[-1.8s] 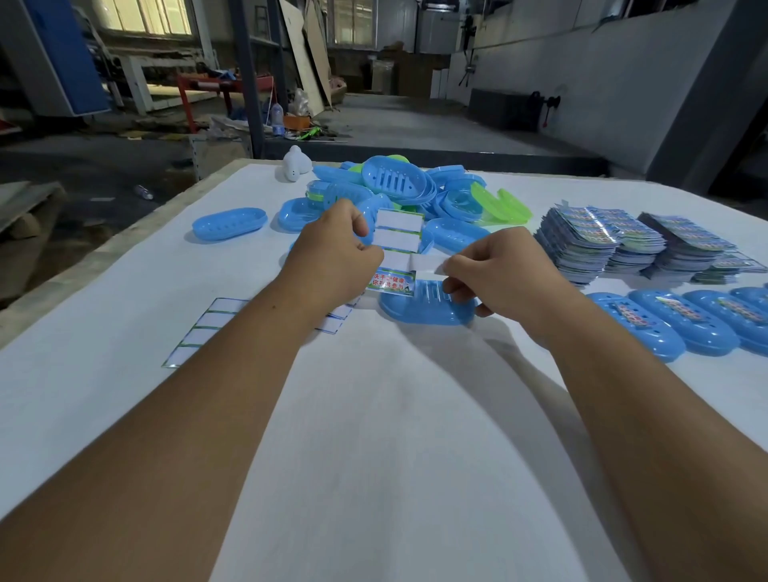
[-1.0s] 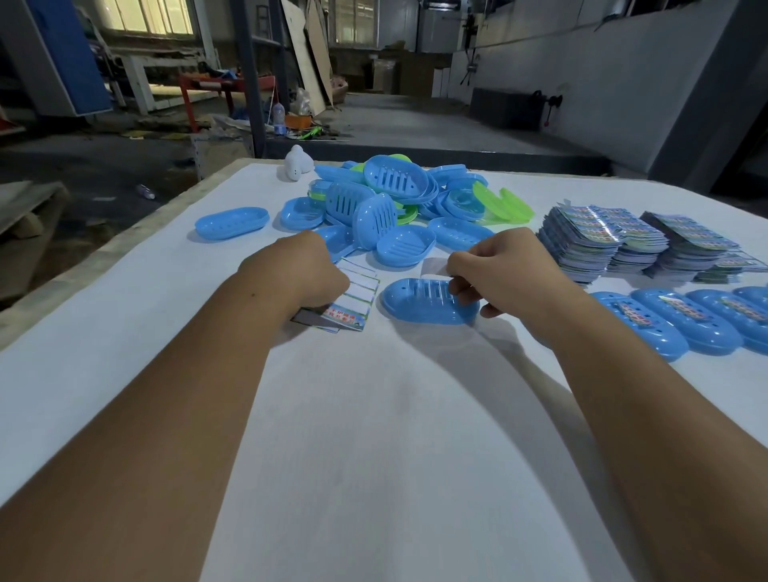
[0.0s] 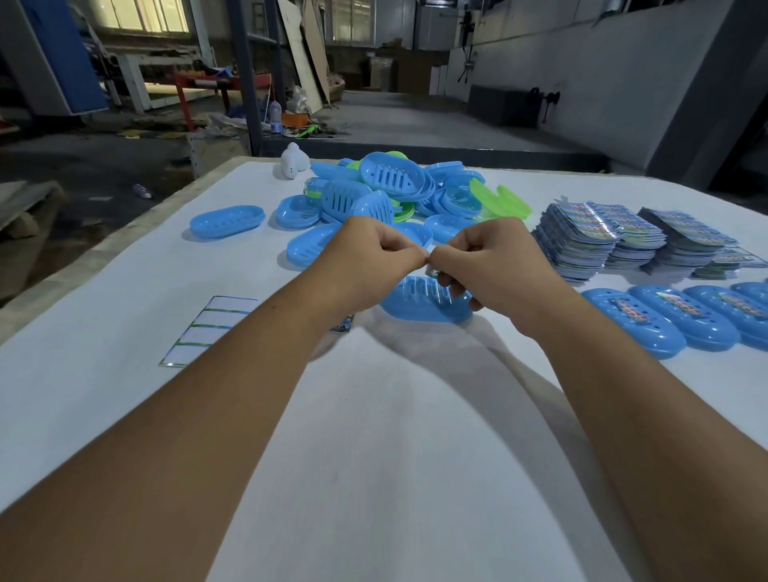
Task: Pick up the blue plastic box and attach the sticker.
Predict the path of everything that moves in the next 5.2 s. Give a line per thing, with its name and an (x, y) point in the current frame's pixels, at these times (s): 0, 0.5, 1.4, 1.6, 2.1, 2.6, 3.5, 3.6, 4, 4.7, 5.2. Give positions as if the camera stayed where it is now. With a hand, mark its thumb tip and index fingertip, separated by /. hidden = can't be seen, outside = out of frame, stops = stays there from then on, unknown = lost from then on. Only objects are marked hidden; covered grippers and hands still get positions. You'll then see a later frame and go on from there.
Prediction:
blue plastic soap box: (426, 299) (426, 299) (426, 299) (426, 299) (429, 305) (433, 305) (429, 301) (441, 303) (502, 322) hidden hidden
blue plastic soap box: (314, 245) (314, 245) (314, 245) (314, 245) (314, 245) (314, 245) (314, 245) (314, 245) (314, 245) (326, 241) (327, 197)
small colorful sticker: (430, 254) (422, 244) (426, 284) (426, 285) (428, 286) (428, 288) (429, 290) (442, 293) hidden hidden hidden
left hand: (425, 251)/(423, 268) (414, 224)/(408, 238) (415, 281)/(405, 289) (414, 282)/(403, 289) (420, 279)/(395, 295) (419, 271)/(394, 278) (388, 252)/(377, 252) (386, 251)/(373, 252) (376, 250)/(364, 253) (331, 264)/(312, 252) (319, 190)/(307, 198)
right hand: (432, 257)/(439, 277) (431, 241)/(436, 266) (434, 278)/(465, 300) (435, 280)/(465, 300) (437, 277)/(472, 294) (438, 271)/(480, 281) (404, 311)/(400, 269) (408, 309)/(414, 272) (460, 294)/(508, 295) (502, 298)/(482, 280) (481, 277)/(464, 252)

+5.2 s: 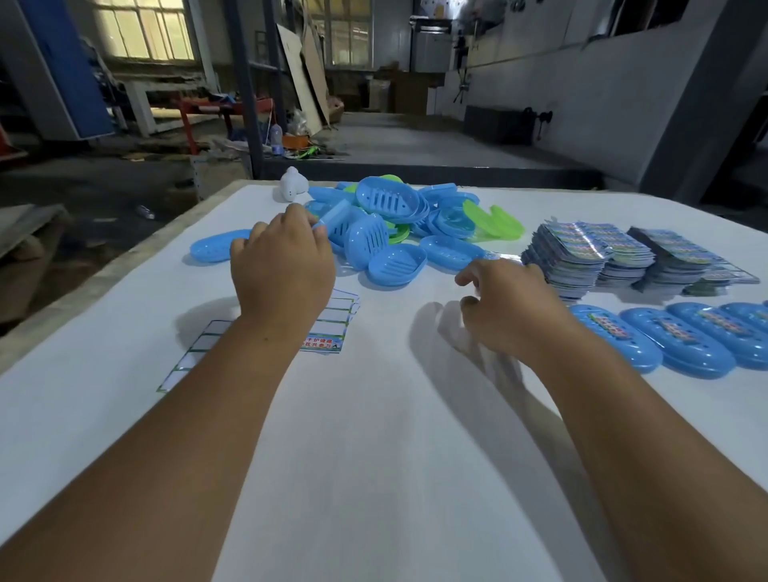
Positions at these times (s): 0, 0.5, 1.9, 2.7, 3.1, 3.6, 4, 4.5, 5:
blue plastic soap box: (322, 224) (399, 285) (418, 319) stops
mostly used white sticker sheet: (329, 322) (329, 322) (327, 323) (320, 313) (318, 307) (364, 268) (403, 244) (412, 240) (413, 239)
small colorful sticker: (320, 343) (320, 343) (315, 344) (317, 334) (311, 329) (364, 302) (403, 270) (412, 266) (412, 267)
left hand: (315, 217)/(304, 224) (357, 253)/(366, 272) (355, 307)/(320, 270) (340, 295)/(316, 264) (338, 290)/(311, 276) (387, 236)/(358, 208) (372, 243)/(356, 210) (385, 259)/(368, 214) (387, 256)/(372, 213)
right hand: (474, 298)/(458, 273) (396, 334)/(394, 248) (413, 336)/(411, 294) (410, 337)/(412, 295) (409, 338)/(410, 295) (388, 302)/(393, 276) (432, 265)/(430, 240) (440, 260)/(440, 237) (438, 260)/(438, 240)

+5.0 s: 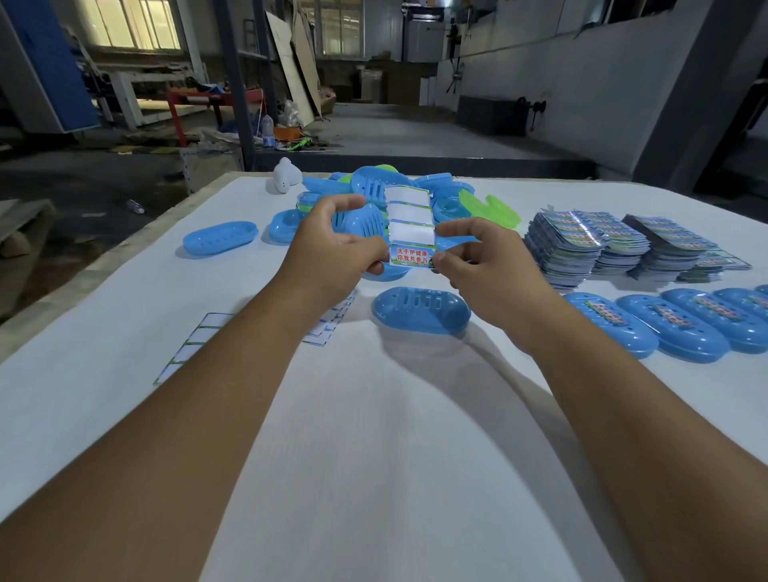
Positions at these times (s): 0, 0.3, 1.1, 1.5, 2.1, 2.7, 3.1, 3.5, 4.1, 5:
mostly used white sticker sheet: (410, 227) (410, 228) (419, 225) (418, 232) (400, 260) (382, 258) (360, 273) (337, 300) (344, 316) (344, 316)
small colorful sticker: (410, 256) (411, 257) (416, 258) (415, 268) (420, 274) (427, 277) (436, 281) (433, 278) (421, 271) (418, 265)
left hand: (384, 246)/(368, 202) (385, 245)/(366, 200) (403, 254)/(396, 215) (403, 262)/(399, 227) (392, 257)/(398, 262) (371, 272)/(363, 260) (349, 275)/(350, 270) (323, 301)/(320, 309) (417, 266)/(408, 279) (417, 259)/(412, 269)
right hand: (435, 249)/(435, 228) (435, 250)/(435, 229) (412, 258)/(415, 281) (422, 268)/(421, 290) (432, 268)/(433, 294) (454, 272)/(450, 299) (457, 273)/(455, 298) (452, 269)/(448, 293) (440, 268)/(450, 289) (428, 266)/(414, 282)

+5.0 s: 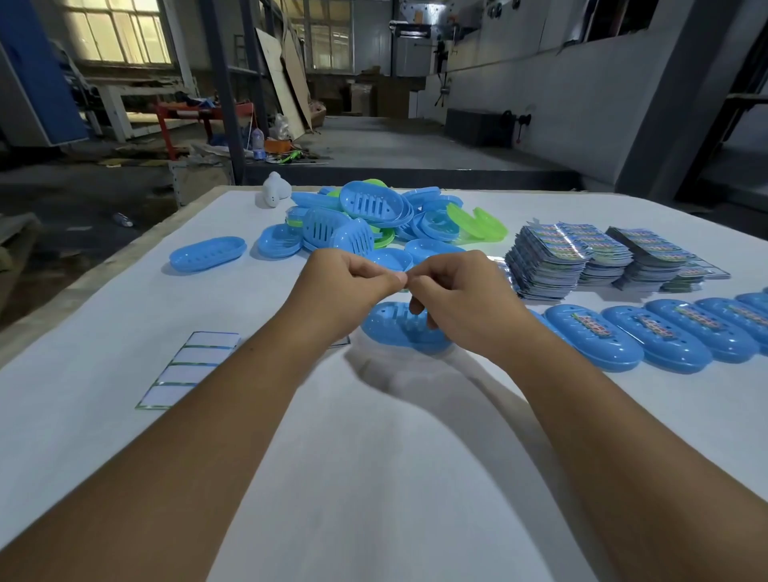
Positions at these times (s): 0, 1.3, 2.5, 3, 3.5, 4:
blue plastic soap box: (407, 326) (407, 326) (415, 328) (453, 342) (514, 347) hidden
small colorful sticker: (406, 280) (407, 310) hidden hidden hidden hidden
left hand: (405, 274)/(400, 284) (399, 304)/(390, 320) (393, 289)/(378, 292) (377, 281)/(370, 279) (375, 289)/(371, 289) (371, 288)/(372, 264)
right hand: (416, 280)/(402, 297) (417, 307)/(444, 324) (402, 303)/(416, 284) (411, 322)/(441, 310) (479, 323)/(467, 298) (482, 320)/(461, 304)

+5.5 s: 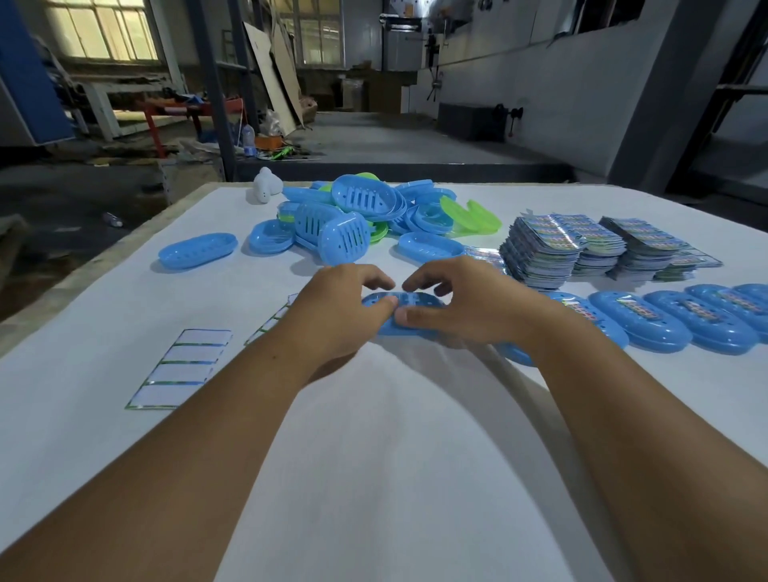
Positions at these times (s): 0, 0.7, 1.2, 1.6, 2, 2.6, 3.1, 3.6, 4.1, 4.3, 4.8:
colorful sticker sheet: (484, 258) (480, 262) (476, 261) (385, 254) (393, 278) (406, 294) (409, 225) (414, 224) (395, 228) (390, 225) (398, 231)
small colorful sticker: hidden hidden hidden hidden (388, 241) (396, 256) (379, 248) (405, 259) (393, 255) (391, 256) (397, 264)
left hand: (393, 292)/(393, 281) (396, 293)/(393, 289) (396, 288)/(392, 286) (358, 223)/(380, 265) (376, 245)/(382, 262) (387, 246)/(385, 256) (391, 249)/(391, 254) (375, 248)/(382, 271) (375, 245)/(383, 268) (383, 250)/(391, 266) (385, 255)/(391, 274)
right hand: (394, 315)/(403, 289) (496, 289)/(491, 292) (476, 274)/(498, 288) (386, 265)/(389, 261) (402, 239)/(416, 235) (411, 249)/(424, 243) (396, 247)/(398, 256) (412, 242)/(407, 251) (398, 249)/(420, 263) (391, 251)/(399, 277) (411, 263)/(402, 282)

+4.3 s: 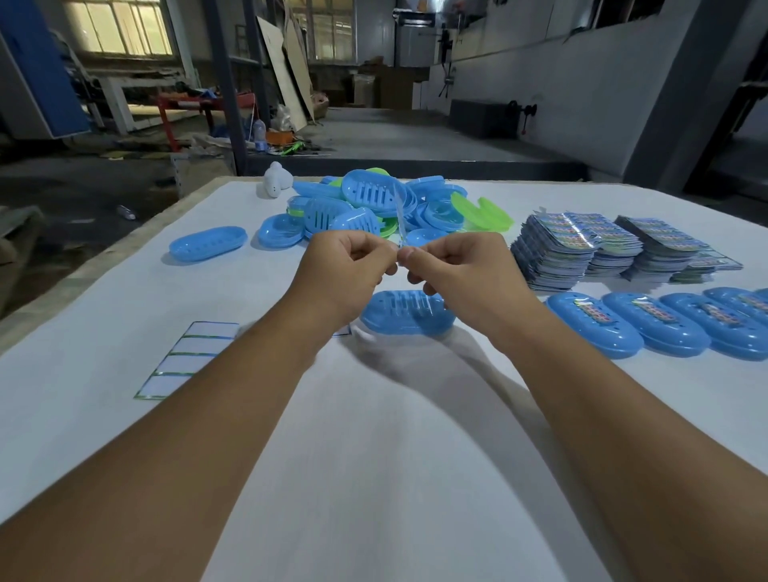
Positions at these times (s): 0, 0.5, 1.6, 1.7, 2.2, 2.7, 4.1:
colorful sticker sheet: (400, 221) (408, 227) (379, 238) (379, 234) (373, 238) (346, 293) (341, 325)
small colorful sticker: (400, 252) (406, 260) (425, 261) (426, 261) (431, 263) (425, 265) (406, 263)
left hand: (392, 246)/(399, 262) (394, 251)/(399, 271) (354, 247)/(340, 276) (353, 245)/(343, 273) (349, 247)/(335, 273) (324, 290)/(295, 295) (406, 254)/(399, 269)
right hand: (400, 247)/(408, 274) (420, 259)/(410, 279) (450, 262)/(439, 282) (452, 262)/(441, 282) (456, 260)/(445, 279) (448, 262)/(438, 280) (414, 259)/(402, 282)

